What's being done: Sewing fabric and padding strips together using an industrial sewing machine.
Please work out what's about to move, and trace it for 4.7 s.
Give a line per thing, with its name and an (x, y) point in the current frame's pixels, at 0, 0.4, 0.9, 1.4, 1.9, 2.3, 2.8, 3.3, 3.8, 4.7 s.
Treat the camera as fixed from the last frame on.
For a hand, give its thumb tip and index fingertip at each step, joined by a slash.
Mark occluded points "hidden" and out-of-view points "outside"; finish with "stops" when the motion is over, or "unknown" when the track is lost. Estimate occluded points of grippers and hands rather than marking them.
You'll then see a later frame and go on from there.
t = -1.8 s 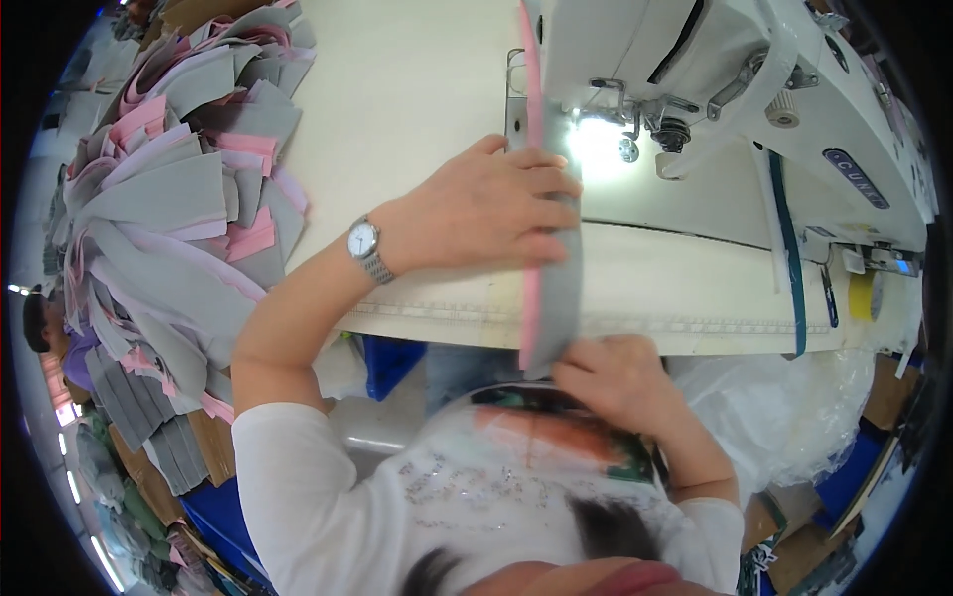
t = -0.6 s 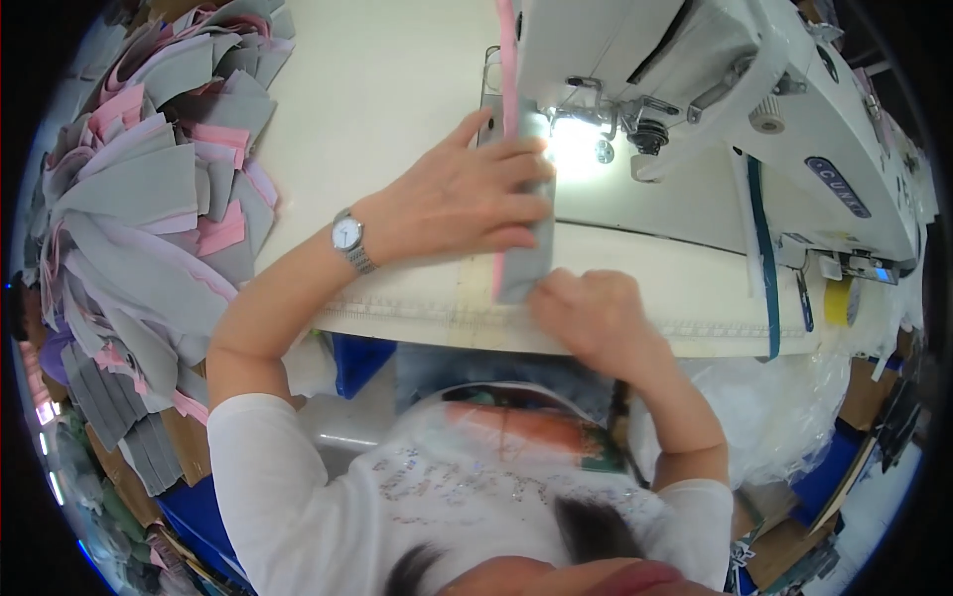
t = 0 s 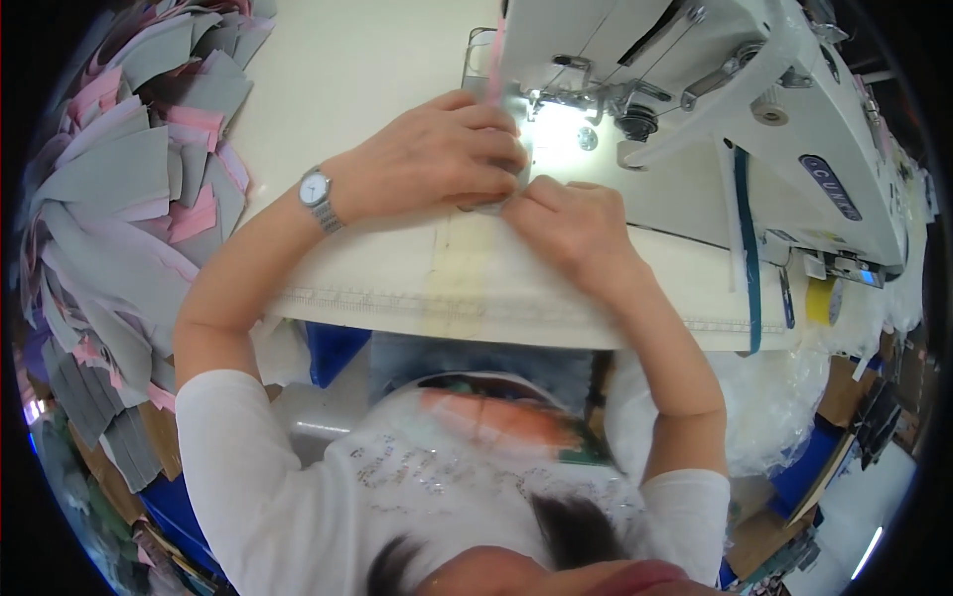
grey and pink fabric strip: (503, 92) (515, 86) (506, 33) (509, 4) (486, 3) (370, 66) (371, 83) (361, 69) (390, 205) (402, 208)
left hand: (487, 198)/(507, 180) (494, 208)/(511, 200) (495, 142)/(524, 130) (502, 129)/(515, 118) (474, 71)/(482, 62) (473, 139)/(508, 129) (490, 141)/(519, 127) (467, 110)/(484, 97) (453, 219)/(481, 196) (417, 297)/(434, 289)
right hand: (527, 221)/(522, 217) (551, 247)/(536, 216) (562, 166)/(541, 146) (556, 155)/(555, 150) (584, 151)/(564, 139) (580, 152)/(569, 141) (564, 174)/(543, 155) (596, 169)/(580, 145) (508, 300)/(504, 263) (545, 338)/(539, 346)

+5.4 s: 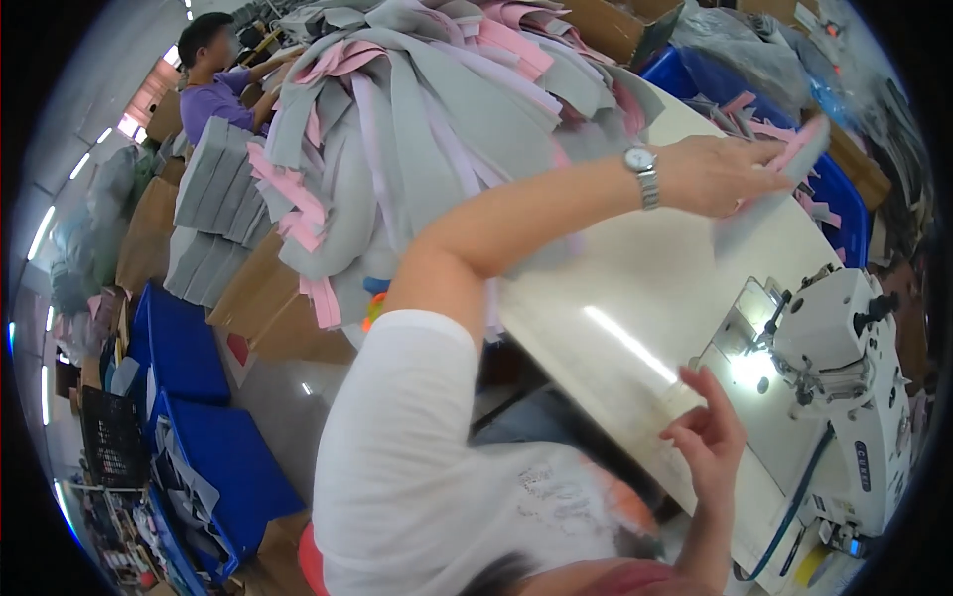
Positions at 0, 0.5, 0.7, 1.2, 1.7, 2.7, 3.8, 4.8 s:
grey and pink fabric strip: (777, 176) (769, 153) (769, 153) hidden hidden hidden hidden hidden
grey and pink fabric strip: (484, 104) (484, 100) (527, 147) (645, 369) (690, 408) (695, 434) (713, 360) (715, 348)
white padding strip: (796, 476) (796, 476) (796, 476) (796, 476) (805, 453) (677, 417) (689, 352) (683, 340)
left hand: (743, 202)/(783, 191) (456, 138)/(459, 117) (455, 153)/(450, 125) (622, 329)/(635, 313) (656, 386)/(679, 384) (672, 420)/(706, 420) (685, 391)/(701, 392) (696, 396)/(714, 404)
right hand: (680, 420)/(681, 397) (543, 155)/(555, 163) (629, 194)/(644, 211) (687, 443)/(693, 421) (793, 468)/(808, 461) (728, 482)/(738, 470) (728, 458)/(740, 441) (729, 444)/(736, 439)

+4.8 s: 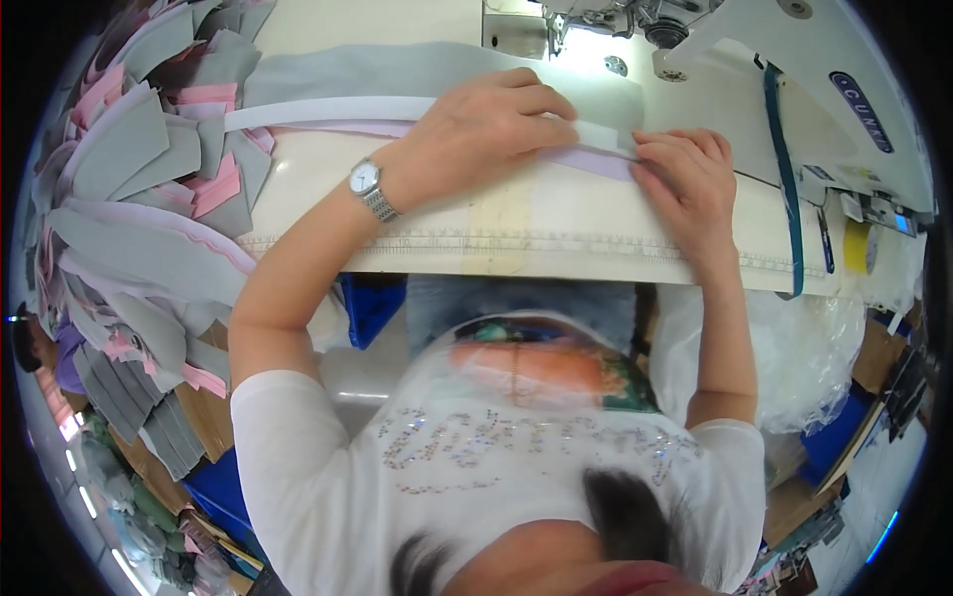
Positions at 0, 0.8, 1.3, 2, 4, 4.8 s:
grey and pink fabric strip: (447, 86) (442, 87) (434, 95) (400, 67) (394, 52) (370, 46)
white padding strip: (429, 110) (435, 114) (420, 105) (361, 66) (342, 52) (348, 84)
left hand: (539, 144)/(569, 136) (557, 129)/(596, 112) (525, 140)/(562, 134) (542, 120)/(554, 112) (529, 106)/(543, 92) (523, 67)/(553, 45)
right hand: (642, 164)/(644, 153) (629, 128)/(627, 103) (628, 160)/(616, 142) (609, 145)/(583, 129) (609, 113)/(574, 91) (602, 88)/(585, 76)

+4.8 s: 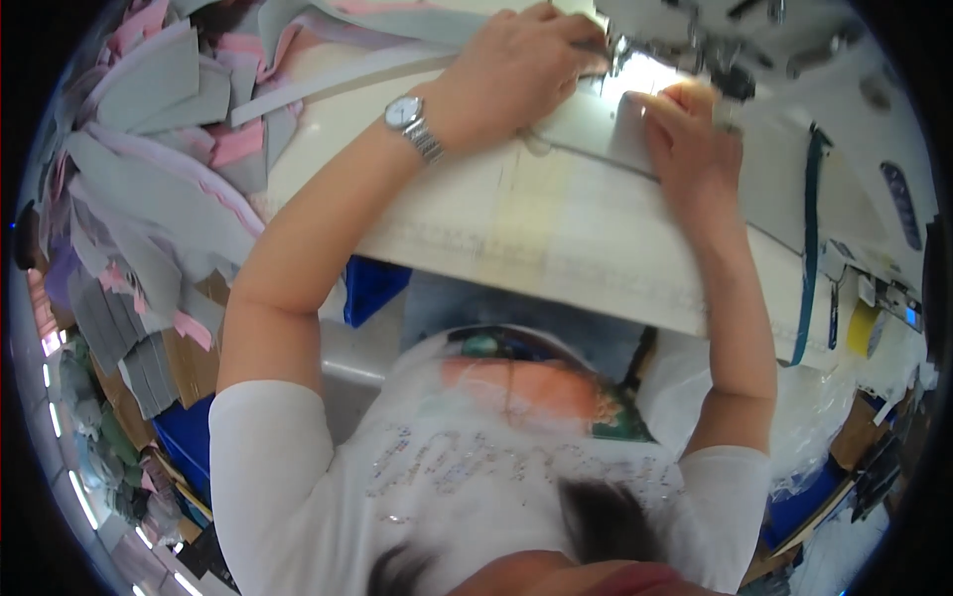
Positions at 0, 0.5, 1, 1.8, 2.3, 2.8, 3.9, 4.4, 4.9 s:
grey and pink fabric strip: (424, 25) (564, 46) (404, 88) (398, 150) (392, 167) (386, 172) (485, 146) (545, 175) (555, 190)
white padding strip: (395, 60) (394, 104) (394, 145) (387, 194) (403, 194) (410, 194) (390, 228) (489, 299) (508, 324)
left hand: (576, 80)/(610, 65) (542, 32)/(558, 13) (439, 85)/(444, 43) (401, 146)/(402, 118) (382, 148)/(398, 126) (385, 156)/(399, 141) (529, 53)/(563, 36) (568, 139)/(571, 122) (575, 160)/(590, 135)
right hand: (649, 119)/(635, 102) (588, 110)/(567, 90) (545, 87)/(539, 60) (529, 112)/(499, 85) (519, 124)/(496, 97) (523, 117)/(503, 93) (525, 173)/(536, 165) (576, 220)/(579, 212) (584, 244)/(577, 203)

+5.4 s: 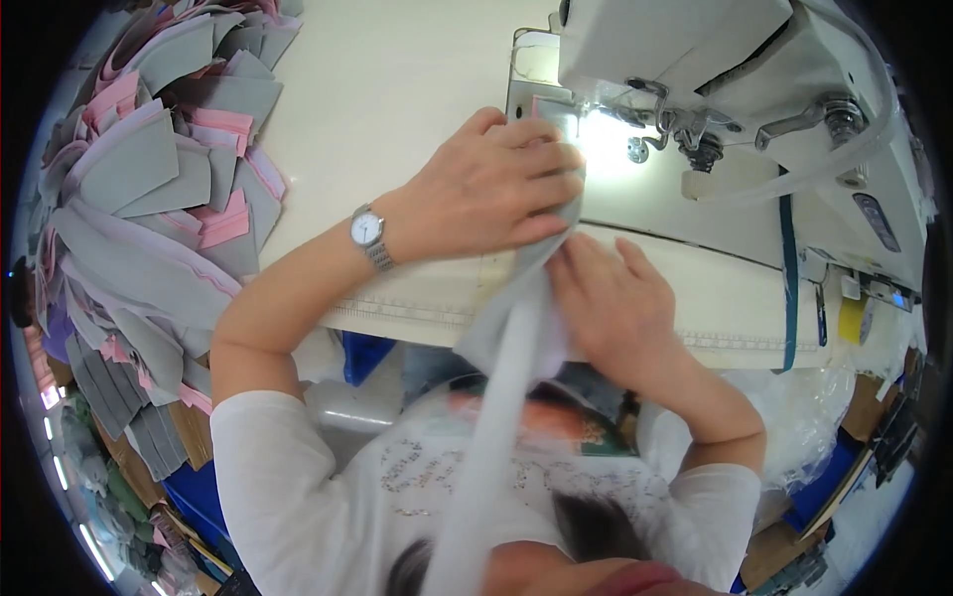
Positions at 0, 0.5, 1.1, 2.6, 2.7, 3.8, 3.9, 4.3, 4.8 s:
grey and pink fabric strip: (539, 246) (536, 242) (520, 239) (530, 295) (530, 298) (526, 323) (528, 326) (531, 318) (551, 323)
white padding strip: (514, 365) (522, 348) (536, 334) hidden hidden hidden hidden hidden hidden
left hand: (549, 223)/(571, 186) (553, 215)/(566, 193) (551, 187)/(568, 157) (506, 392)/(512, 387) (497, 405)/(499, 383) (525, 393)/(536, 356) (530, 396)/(541, 357) (529, 387)/(542, 361) (590, 379)/(608, 369)
right hand: (572, 286)/(565, 253) (578, 278)/(575, 234) (588, 245)/(570, 202) (519, 352)/(509, 353) (521, 357)/(513, 359) (533, 423)/(514, 419) (533, 423)/(514, 420) (534, 430)/(521, 431) (564, 442)/(550, 455)

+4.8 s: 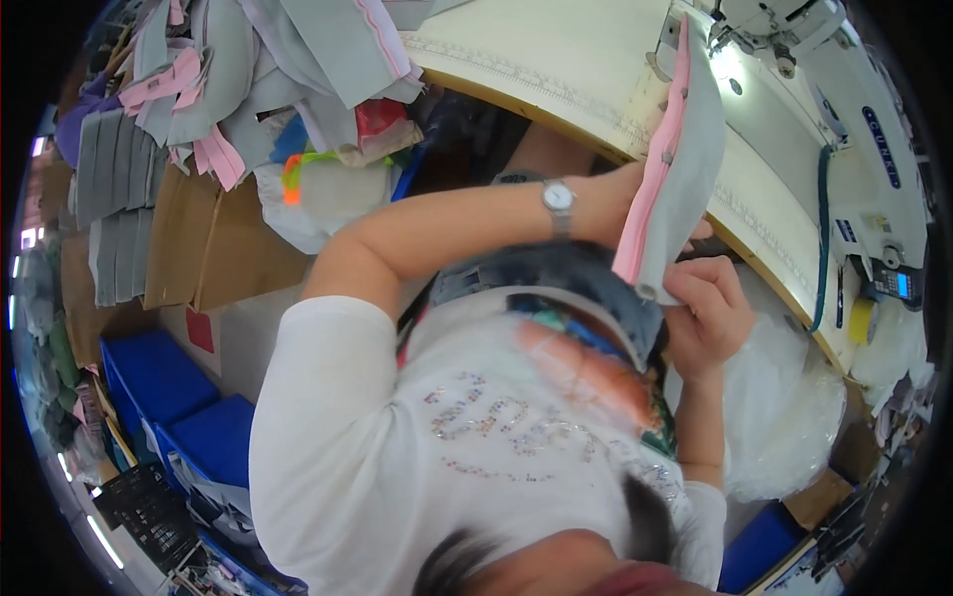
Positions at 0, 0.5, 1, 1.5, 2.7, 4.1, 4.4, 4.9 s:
grey and pink fabric strip: (682, 149) (674, 145) (655, 142) (647, 146) (646, 149) (657, 139) (650, 128) (646, 132)
left hand: (685, 241)/(704, 231) (606, 100)/(622, 69) (608, 224)/(608, 213) (608, 189)/(598, 197) (590, 247)/(592, 232) (656, 175)/(658, 160) (656, 165)/(673, 127) (651, 157)/(665, 126)
right hand: (663, 286)/(665, 274) (614, 296)/(605, 285) (608, 273)/(605, 252) (640, 182)/(615, 196) (588, 297)/(592, 283) (590, 302)/(591, 297) (575, 301)/(586, 300) (570, 299)/(577, 298)

